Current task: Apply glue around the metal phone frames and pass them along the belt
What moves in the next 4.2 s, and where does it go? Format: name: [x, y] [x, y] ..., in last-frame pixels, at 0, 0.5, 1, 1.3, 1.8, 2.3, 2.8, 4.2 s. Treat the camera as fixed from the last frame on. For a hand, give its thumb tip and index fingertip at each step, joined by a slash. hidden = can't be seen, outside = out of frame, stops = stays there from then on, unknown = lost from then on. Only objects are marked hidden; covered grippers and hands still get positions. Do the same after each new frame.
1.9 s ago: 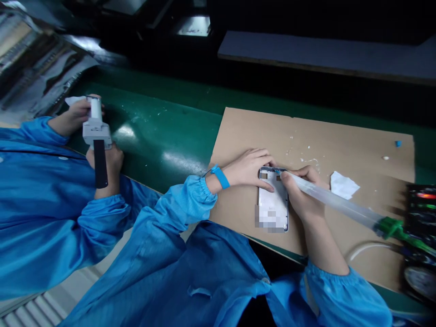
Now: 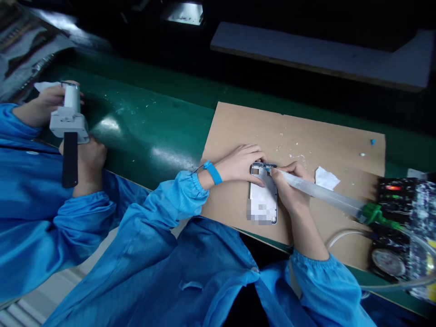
silver metal phone frame: [263, 193] [263, 194] [263, 193] [264, 193] [264, 193] [264, 194] [262, 192] [261, 89]
glue syringe with blue tip and green cap: [320, 193] [320, 192] [320, 192] [320, 192] [319, 191] [318, 191] [323, 192] [362, 236]
left hand: [263, 184]/[263, 166] [265, 184]/[264, 166] [264, 184]/[264, 166] [264, 184]/[264, 166] [265, 183]/[265, 166] [265, 184]/[264, 166] [262, 185]/[265, 164] [247, 128]/[245, 111]
right hand: [273, 169]/[280, 176] [272, 168]/[279, 176] [272, 168]/[278, 175] [271, 168]/[278, 175] [271, 167]/[278, 174] [272, 166]/[278, 174] [279, 165]/[284, 174] [330, 189]/[321, 193]

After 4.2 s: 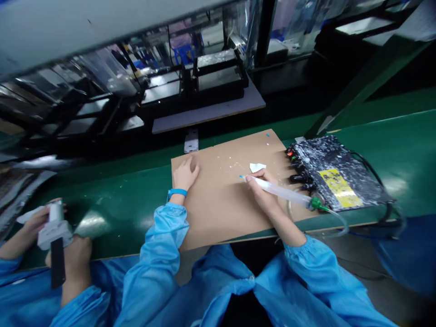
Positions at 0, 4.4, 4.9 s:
silver metal phone frame: hidden [126, 182] [156, 177]
left hand: [197, 165]/[191, 155] [156, 171]/[144, 163] [160, 188]/[138, 179]

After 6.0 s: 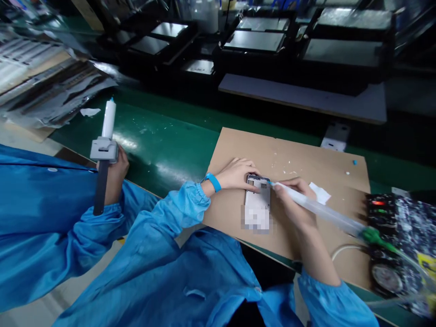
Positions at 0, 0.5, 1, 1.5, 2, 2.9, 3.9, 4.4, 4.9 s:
glue syringe with blue tip and green cap: [322, 210] [303, 199] [301, 200] [300, 199] [300, 199] [300, 200] [305, 199] stops
right hand: [276, 185]/[283, 188] [264, 180]/[270, 184] [262, 180]/[268, 184] [264, 179]/[269, 184] [264, 179]/[269, 184] [265, 179]/[269, 185] [267, 180]/[272, 187] stops

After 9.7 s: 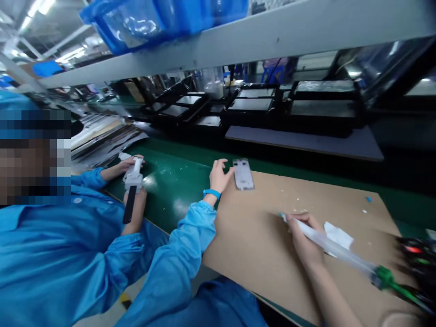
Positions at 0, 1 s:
silver metal phone frame: [243, 174] [244, 149]
glue syringe with blue tip and green cap: [334, 248] outside
right hand: [289, 215]/[292, 222] [359, 259]/[366, 268]

